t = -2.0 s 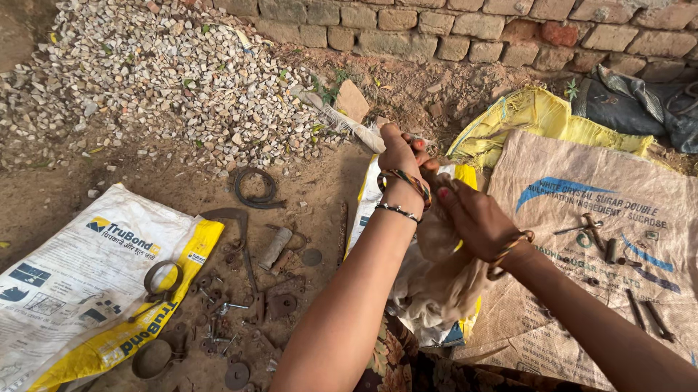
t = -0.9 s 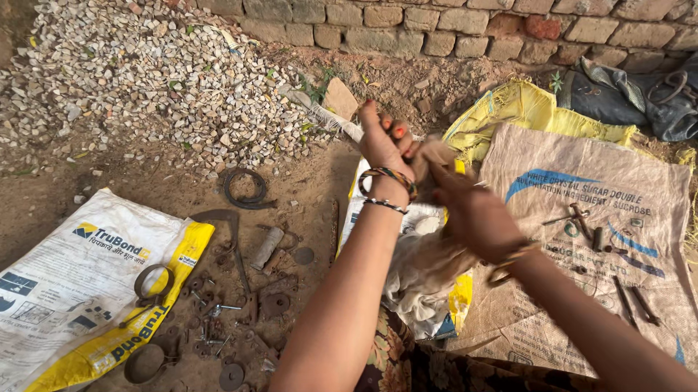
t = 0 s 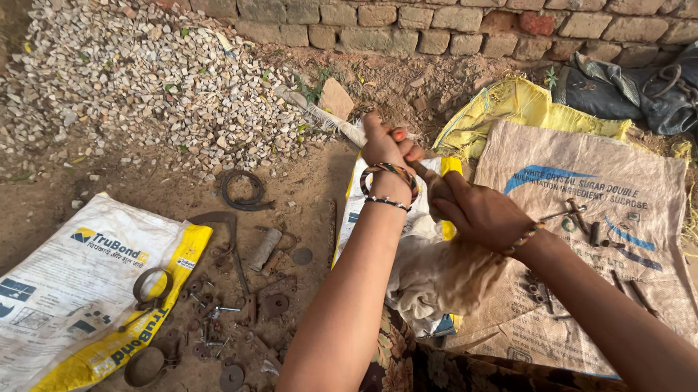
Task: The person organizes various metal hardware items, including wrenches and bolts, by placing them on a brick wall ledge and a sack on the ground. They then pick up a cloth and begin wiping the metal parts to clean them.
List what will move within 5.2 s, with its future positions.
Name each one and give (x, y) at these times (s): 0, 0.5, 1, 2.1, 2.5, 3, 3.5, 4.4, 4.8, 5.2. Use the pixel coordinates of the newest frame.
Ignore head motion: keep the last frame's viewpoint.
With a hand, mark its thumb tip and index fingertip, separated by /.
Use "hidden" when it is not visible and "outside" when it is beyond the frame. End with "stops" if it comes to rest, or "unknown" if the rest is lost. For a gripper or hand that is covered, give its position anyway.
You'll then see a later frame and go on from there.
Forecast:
dirty beige cloth rag: (449, 272) (466, 273) (482, 292) (496, 294) (435, 273) (400, 282) (389, 281) (396, 275) (401, 274) (382, 249)
long rusty metal rod: (423, 171) (408, 174) (482, 220) hidden hidden hidden hidden hidden hidden hidden
left hand: (372, 109)/(386, 129) (320, 110)/(349, 129) (483, 160)/(469, 163) (522, 220)/(511, 217) (383, 217)/(374, 216) (252, 285)/(253, 296) (250, 360)/(247, 360) (224, 316)/(231, 299) (221, 303)/(203, 296) (299, 192)/(302, 202)
right hand: (439, 204)/(448, 193) (502, 225)/(509, 202) (495, 256)/(494, 259) (498, 250)/(507, 259) (397, 225)/(390, 216) (319, 262)/(306, 255) (311, 271)/(300, 263) (325, 254)/(312, 246) (332, 242)/(322, 233) (336, 190)/(332, 183)

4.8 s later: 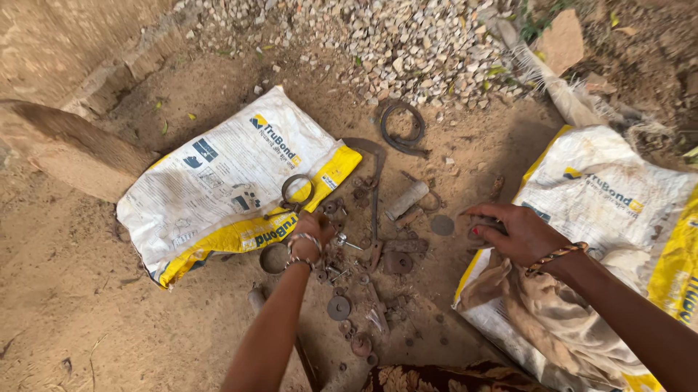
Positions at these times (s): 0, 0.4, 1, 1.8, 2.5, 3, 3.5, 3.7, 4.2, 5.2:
dirty beige cloth rag: (556, 310) (559, 284) (610, 305) (610, 291) (609, 284) (614, 287) (628, 284) (619, 278) (620, 288) (617, 280)
short rusty metal tube: hidden (458, 174) (520, 170) (641, 161) outside (653, 163) (686, 159) (685, 160) (657, 157) (684, 160)
left hand: (339, 232)/(327, 218) (467, 160)/(463, 172) (638, 152)/(628, 156) (653, 160)/(657, 146) outside (667, 175)/(697, 150) outside (671, 168)/outside (677, 166)/(696, 137) (684, 150)/outside
right hand: (479, 231)/(469, 215) (527, 183)/(523, 170) (652, 174)/(644, 173) (673, 176)/(674, 163) outside/(693, 169) outside/(692, 177) outside outside outside/(692, 166) outside/(690, 170)

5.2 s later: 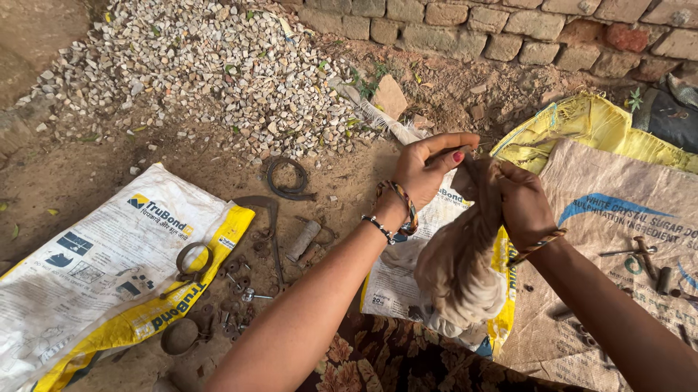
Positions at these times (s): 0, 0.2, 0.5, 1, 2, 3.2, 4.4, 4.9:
dirty beige cloth rag: (464, 253) (463, 256) (472, 249) (467, 252) (476, 254) (479, 249) (512, 295) (523, 308)
short rusty metal tube: (466, 161) (465, 169) (466, 165) (465, 172) (485, 171) (487, 169) (512, 203) hidden
left hand: (463, 155)/(472, 138) (460, 157)/(464, 126) (469, 176)/(466, 104) (477, 189)/(466, 159) (460, 180)/(484, 165) (465, 176)/(489, 155) (509, 201)/(499, 201) (569, 222)/(568, 221)
right hand: (491, 177)/(475, 168) (504, 172)/(492, 165) (505, 165)/(495, 158) (499, 166)/(494, 169) (508, 163)/(499, 166) (535, 169)/(524, 155) (542, 242)/(543, 233) (563, 253)/(564, 256)

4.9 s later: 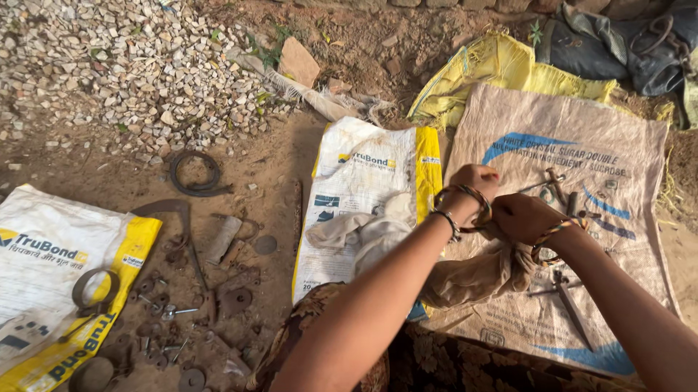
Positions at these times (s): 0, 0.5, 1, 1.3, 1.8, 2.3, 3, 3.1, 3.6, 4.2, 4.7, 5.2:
dirty beige cloth rag: (464, 272) (479, 261) (399, 271) (386, 268) (385, 274) (391, 247) (410, 226) stops
short dark metal socket: hidden hidden hidden hidden hidden (315, 187) (393, 133) (395, 134) (388, 129) (391, 131) stops
left hand: (497, 180)/(497, 179) (485, 161)/(471, 173) (322, 218)/(322, 214) (263, 304)/(261, 304) outside/(289, 386) (317, 200)/(317, 170) (403, 138)/(401, 114) (410, 142)/(405, 114) (397, 138)/(401, 109) (400, 144)/(393, 85) (410, 140)/(385, 87) (405, 144)/(391, 85)
right hand: (493, 212)/(495, 214) (460, 197)/(462, 172) (357, 227)/(351, 213) (344, 243)/(340, 234) (342, 265)/(337, 255) (372, 167)/(367, 151) (420, 111)/(422, 111) (428, 107)/(424, 110) (416, 121)/(420, 110) (428, 114)/(419, 114) (431, 113)/(427, 115) (426, 115)/(410, 120)

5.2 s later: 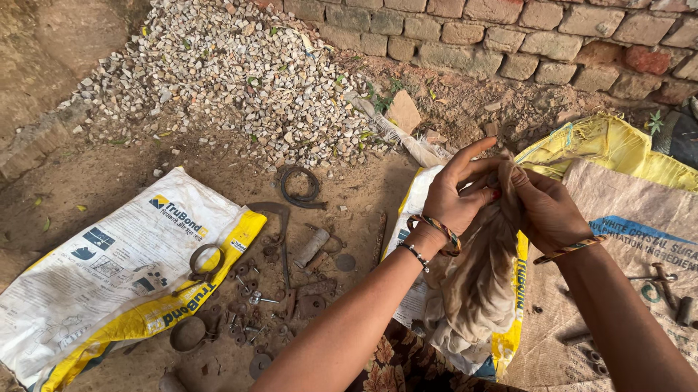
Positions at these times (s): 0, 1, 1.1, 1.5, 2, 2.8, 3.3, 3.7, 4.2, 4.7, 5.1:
short dark metal socket: (486, 181) (487, 180) (482, 181) (489, 182) (489, 180) (488, 175) (480, 178) (491, 172) (490, 172) (493, 174) (501, 179)
left hand: (496, 194)/(494, 140) (499, 193)/(499, 162) (499, 193)/(499, 162) (503, 193)/(504, 165) (496, 188)/(499, 163) (499, 185)/(500, 158) (491, 184)/(485, 137) (490, 179)/(489, 139) (485, 173)/(491, 159) (486, 176)/(491, 168) (502, 188)/(504, 171)
right hand: (519, 172)/(501, 173) (533, 168)/(524, 178) (517, 174)/(512, 175) (523, 168)/(521, 173) (527, 164)/(519, 163) (514, 174)/(509, 177) (515, 174)/(511, 164) (523, 172)/(515, 169) (508, 179)/(509, 165) (511, 184)/(516, 158) (531, 183)/(541, 148)

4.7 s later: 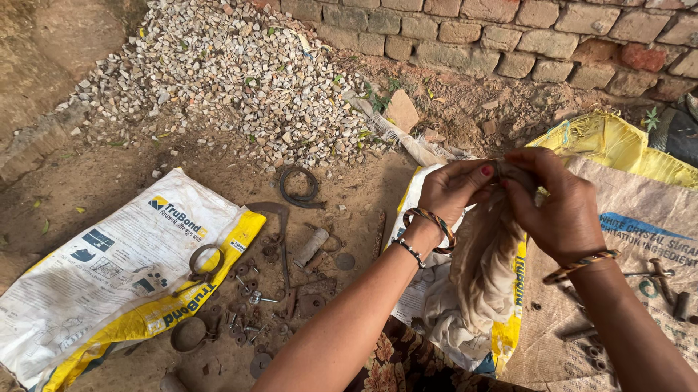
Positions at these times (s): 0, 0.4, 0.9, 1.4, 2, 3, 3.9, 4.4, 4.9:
dirty beige cloth rag: (485, 267) (490, 265) (483, 267) (492, 269) (493, 261) (478, 272) (491, 271) (499, 277) (499, 318)
short dark metal socket: (492, 171) (500, 176) (513, 187) (499, 178) (496, 179) (509, 185) (519, 190) (509, 186) (532, 268)
left hand: (484, 173)/(490, 164) (501, 184)/(502, 168) (511, 197)/(527, 172) (483, 165)/(499, 177) (497, 193)/(501, 167) (510, 198)/(516, 168) (524, 199)/(526, 184) (498, 188)/(515, 172) (540, 264)/(538, 262)
right hand: (510, 180)/(514, 155) (530, 179)/(539, 144) (542, 188)/(537, 178) (534, 190)/(524, 185) (549, 184)/(544, 166) (537, 194)/(533, 186) (540, 198)/(540, 190) (568, 212)/(561, 207) (539, 309)/(539, 301)

